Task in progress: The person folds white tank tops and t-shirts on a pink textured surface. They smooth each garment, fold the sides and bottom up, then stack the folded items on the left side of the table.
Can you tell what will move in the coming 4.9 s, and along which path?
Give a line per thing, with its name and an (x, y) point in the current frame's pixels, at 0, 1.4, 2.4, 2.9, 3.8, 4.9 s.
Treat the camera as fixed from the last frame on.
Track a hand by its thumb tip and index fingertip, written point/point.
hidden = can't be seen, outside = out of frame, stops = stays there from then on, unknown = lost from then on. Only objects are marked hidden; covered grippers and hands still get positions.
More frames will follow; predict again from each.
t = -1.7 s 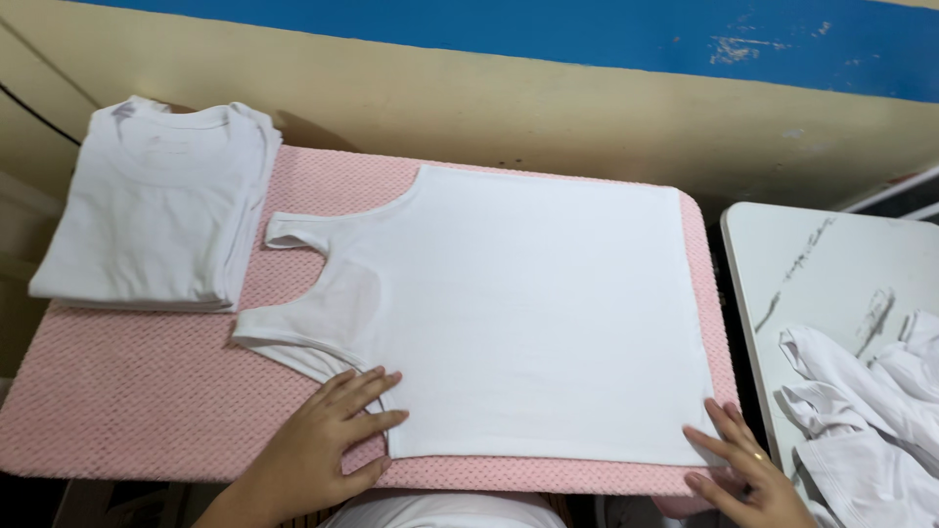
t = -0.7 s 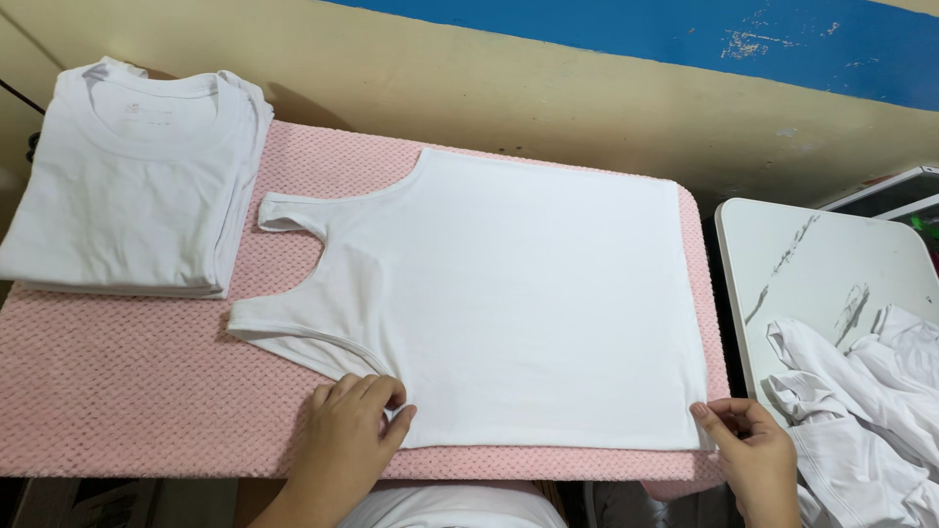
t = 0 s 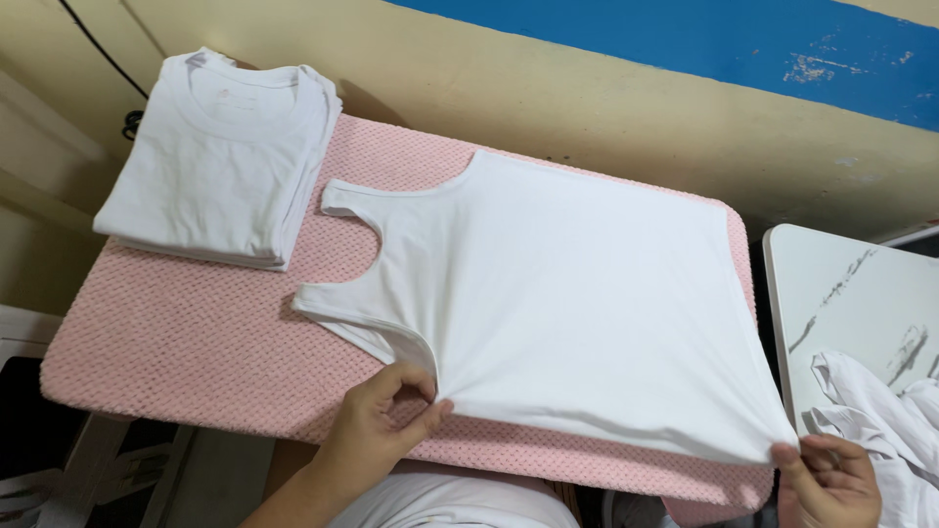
white tank top: (558, 308) (546, 336) (534, 320) (535, 319) (539, 321) (547, 315)
left hand: (451, 408)/(438, 394) (476, 190)/(452, 183) (490, 173)/(477, 177) (494, 177)/(479, 180) (488, 177)/(476, 167) (485, 168)/(476, 163)
right hand: (785, 448)/(806, 452) (732, 263)/(732, 263) (714, 235)/(716, 235) (691, 247)/(708, 240) (738, 218)/(735, 209) (497, 248)/(523, 201)

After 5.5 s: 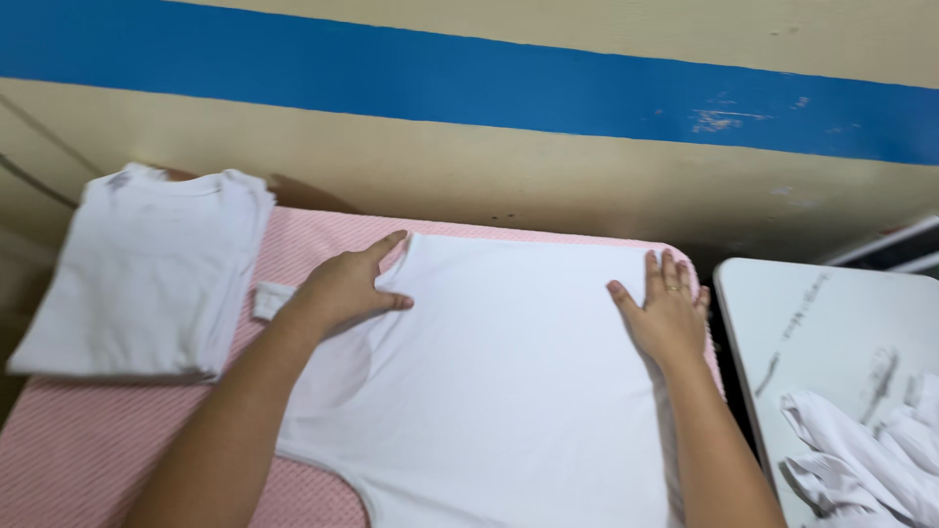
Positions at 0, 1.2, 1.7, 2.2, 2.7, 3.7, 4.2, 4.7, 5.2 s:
white tank top: (496, 389) (492, 391) (501, 378) (500, 387) (506, 382) (492, 355) (491, 348) (486, 357) (502, 356)
left hand: (400, 305)/(392, 240) (384, 325)/(365, 286) (506, 414)/(507, 359) (431, 487)/(429, 412) outside/(392, 527) (397, 411)/(401, 376) (478, 439)/(478, 391) (424, 418)/(421, 376) (431, 245)/(424, 233)
right hand: (609, 287)/(654, 253) (577, 350)/(613, 304) (517, 427)/(530, 373) (655, 492)/(690, 443) outside/(723, 526) (687, 392)/(699, 378) (486, 462)/(497, 399) (670, 405)/(690, 370) (662, 259)/(663, 243)

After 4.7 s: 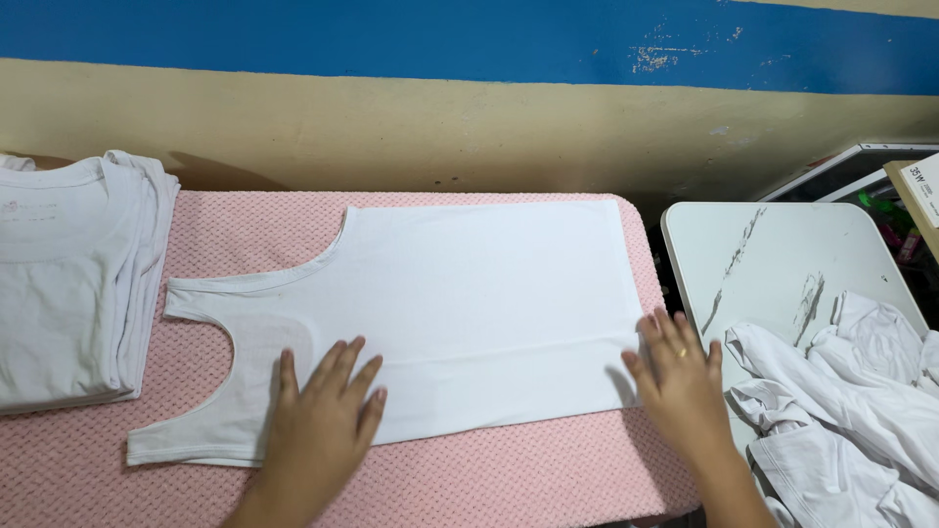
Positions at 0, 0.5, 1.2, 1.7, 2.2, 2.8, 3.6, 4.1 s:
white tank top: (440, 326) (458, 323) (446, 343) (447, 343) (447, 343) (442, 341) (438, 346) (447, 342)
left hand: (379, 397)/(373, 354) (369, 215)/(360, 203) (346, 336)/(353, 320) (345, 357)/(354, 333) (363, 382)/(345, 347) (354, 362)/(337, 355) (454, 363)/(464, 317) (398, 365)/(381, 313)
right hand: (625, 351)/(642, 315) (610, 208)/(610, 192) (639, 311)/(630, 296) (646, 320)/(635, 306) (640, 344)/(649, 343) (643, 327)/(659, 326) (464, 362)/(469, 318) (613, 323)/(632, 301)

